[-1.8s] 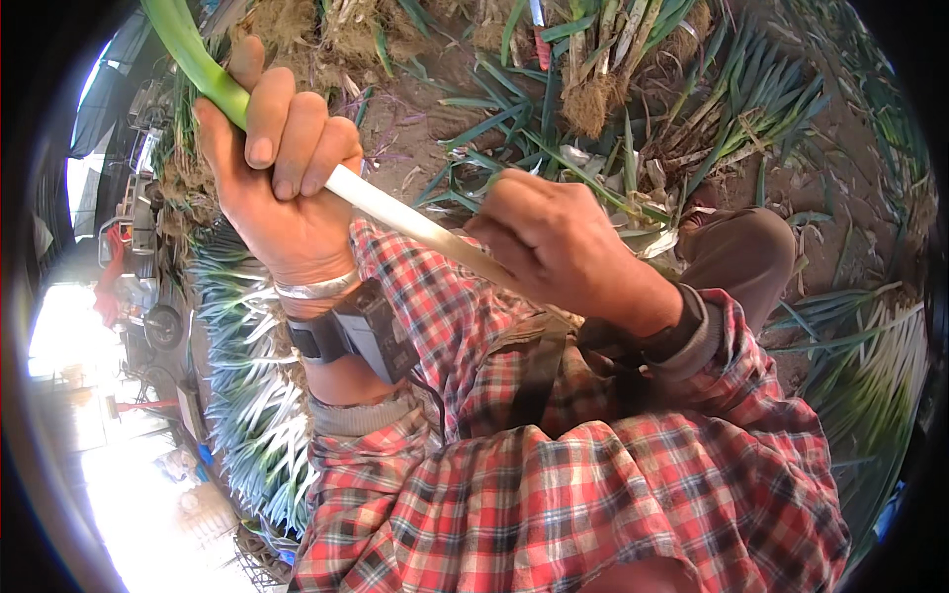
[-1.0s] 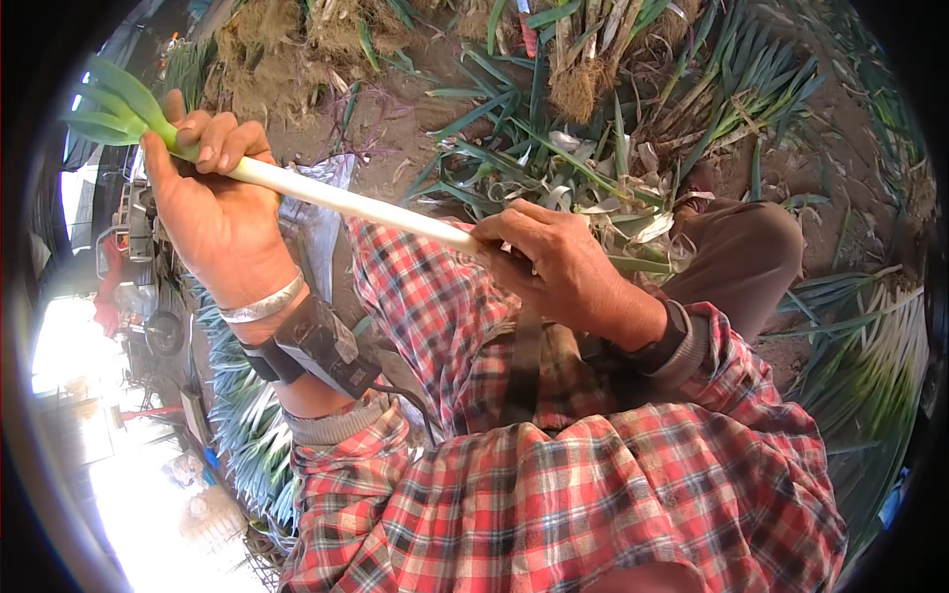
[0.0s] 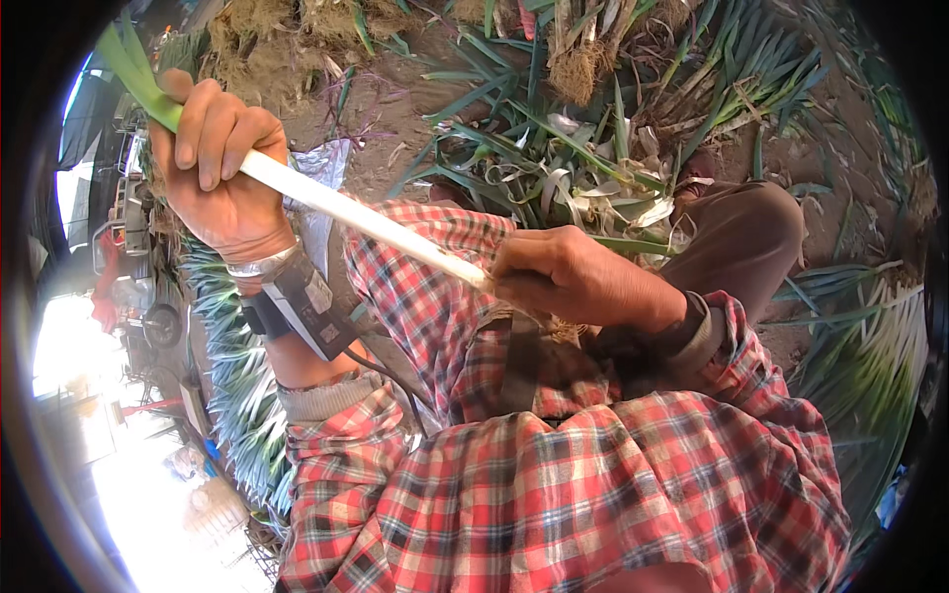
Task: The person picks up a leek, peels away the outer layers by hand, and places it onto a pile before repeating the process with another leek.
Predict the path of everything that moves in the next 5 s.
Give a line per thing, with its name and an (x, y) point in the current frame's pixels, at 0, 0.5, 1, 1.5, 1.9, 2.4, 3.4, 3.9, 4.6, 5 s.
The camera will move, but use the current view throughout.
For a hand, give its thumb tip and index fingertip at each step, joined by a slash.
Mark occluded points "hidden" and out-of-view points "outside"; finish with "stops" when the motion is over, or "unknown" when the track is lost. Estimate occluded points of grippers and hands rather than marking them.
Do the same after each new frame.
leek with long white stalk: (297, 185) (314, 180) (308, 191) (254, 236) (253, 220) (274, 211) (240, 212) (244, 335) (399, 567) hidden
left hand: (153, 122)/(175, 74) (179, 115)/(219, 73) (146, 121)/(189, 64) (79, 218)/(85, 196) (87, 210)/(80, 191) (110, 178)/(101, 168) (103, 229)/(111, 218) (189, 357)/(188, 325) (373, 590)/(372, 579) (351, 478)/(348, 472)
right hand: (503, 298)/(499, 278) (498, 277)/(504, 264) (508, 269)/(513, 263) (607, 226)/(613, 224) (483, 288)/(484, 247) (511, 281)/(516, 286) (484, 206)/(480, 152) (407, 304)/(401, 287) (418, 206)/(408, 198) (451, 237)/(430, 219)

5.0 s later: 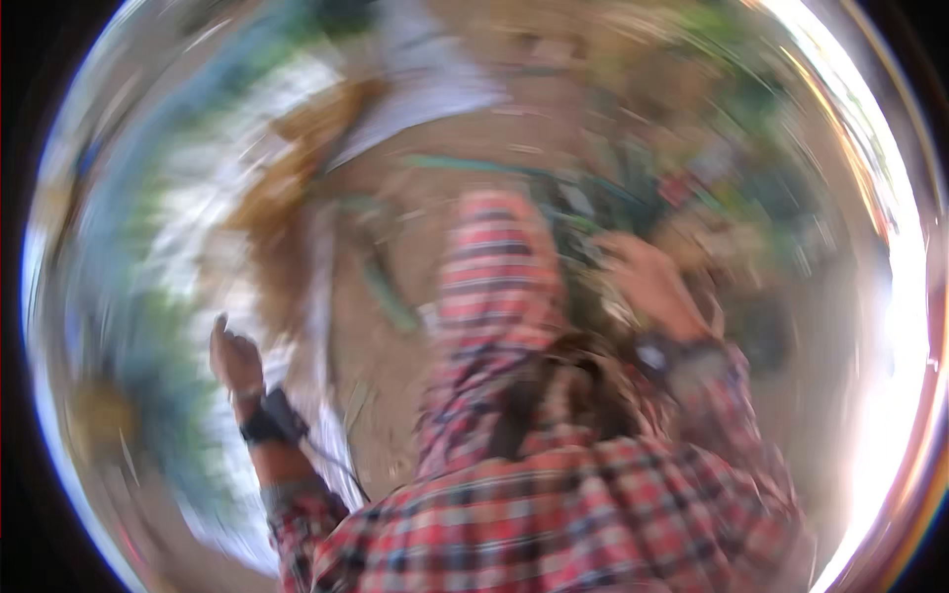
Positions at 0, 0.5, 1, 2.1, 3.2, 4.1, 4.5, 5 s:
leek with broad green leaves: hidden (733, 330) (728, 321) (787, 232) (822, 247) (724, 144) (799, 199) (781, 228)
left hand: (223, 326)/(225, 316) (694, 220)/(693, 221) (670, 250)/(665, 251) (750, 218)/(737, 217) (662, 263)/(647, 243) (742, 41)/(739, 56) (794, 115)/(789, 118) (785, 155)/(778, 148)
right hand: (614, 268)/(608, 242) (682, 330)/(678, 332) (678, 321)/(673, 330) (713, 276)/(715, 262) (822, 245)/(806, 224) (667, 337)/(671, 313) (738, 243)/(738, 229) (712, 243)/(721, 239)

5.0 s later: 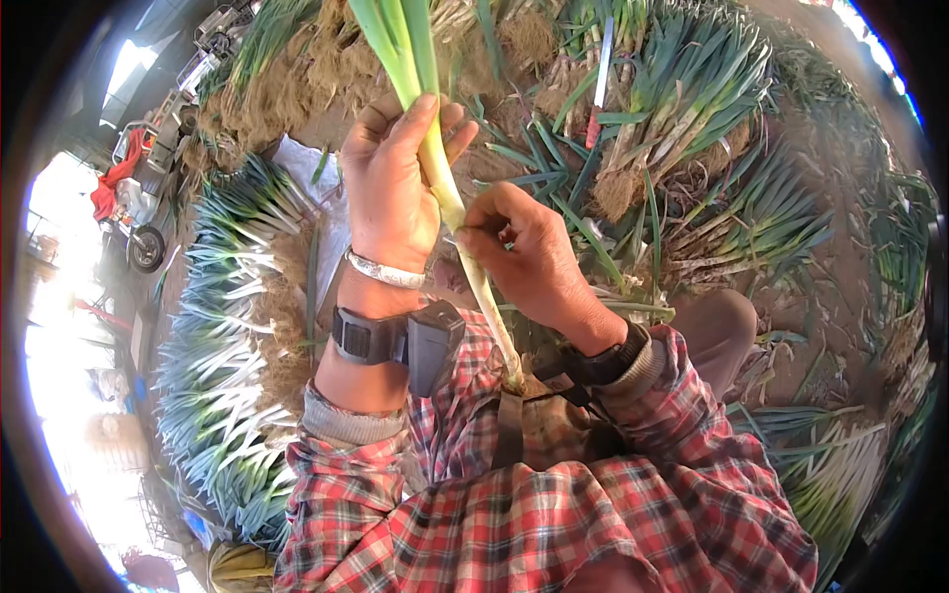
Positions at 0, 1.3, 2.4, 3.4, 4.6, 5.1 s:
leek with broad green leaves: (445, 193) (464, 234) (358, 204) (277, 220) (418, 184) (327, 224)
left hand: (428, 97)/(429, 94) (421, 171)/(455, 166) (284, 113)/(323, 96) (188, 166)/(210, 150) (353, 131)/(413, 117) (218, 149)/(248, 133)
right hand: (472, 240)/(481, 226) (529, 259)/(530, 263) (463, 321)/(473, 307) (625, 336)/(626, 312) (452, 184)/(438, 211) (594, 309)/(608, 299)

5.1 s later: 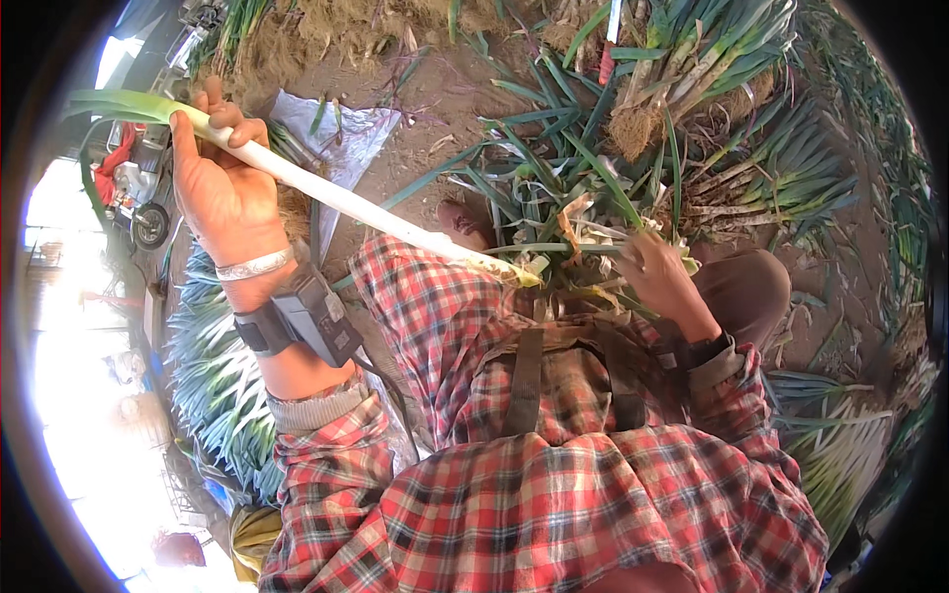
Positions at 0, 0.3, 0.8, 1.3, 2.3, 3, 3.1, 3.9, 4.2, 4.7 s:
leek with broad green leaves: (297, 178) (291, 164) (304, 181) (377, 241) (338, 212) (319, 245) (317, 247) (284, 300) (271, 363) (283, 526)
left hand: (171, 122)/(202, 98) (179, 115)/(201, 96) (204, 126)/(214, 111) (263, 147)/(295, 126) (214, 141)/(243, 108) (224, 193)/(232, 205) (224, 200)/(232, 211) (211, 276)/(219, 272) (198, 363)/(204, 348) (268, 479)/(271, 473)
right hand: (606, 254)/(621, 244) (489, 274)/(488, 236) (489, 297)/(493, 282) (498, 342)/(511, 327) (459, 278)/(462, 267) (548, 318)/(565, 327) (553, 316)/(570, 327) (427, 324)/(441, 307) (507, 244)/(506, 239) (502, 204)/(504, 185)

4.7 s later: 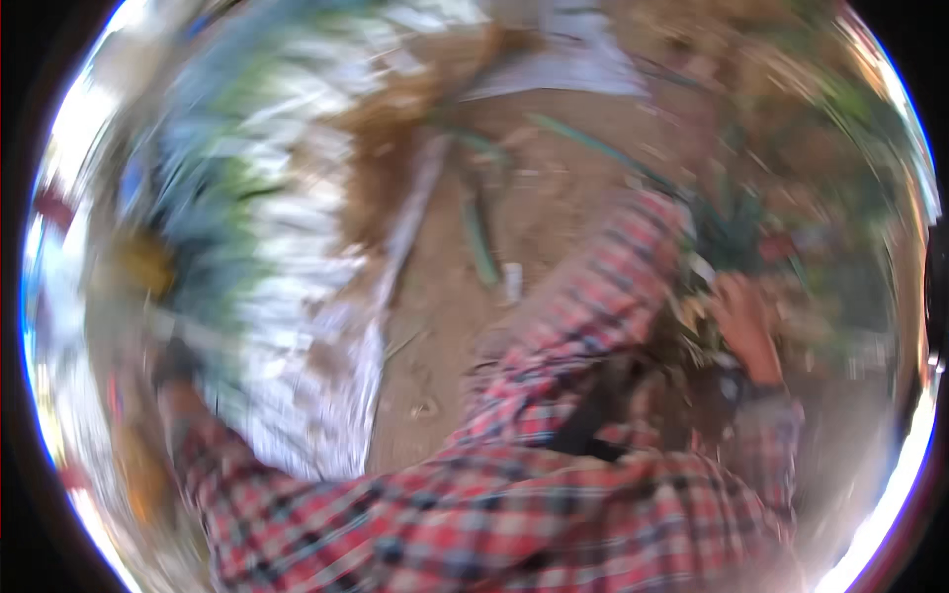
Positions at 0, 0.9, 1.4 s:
leek with dry brown skin: hidden (726, 421) (791, 417)
left hand: (202, 260)/(210, 255) (750, 249)/(745, 244) (765, 281)/(758, 279)
right hand: (708, 293)/(719, 283) (716, 405)/(706, 411) (786, 401)/(783, 399)

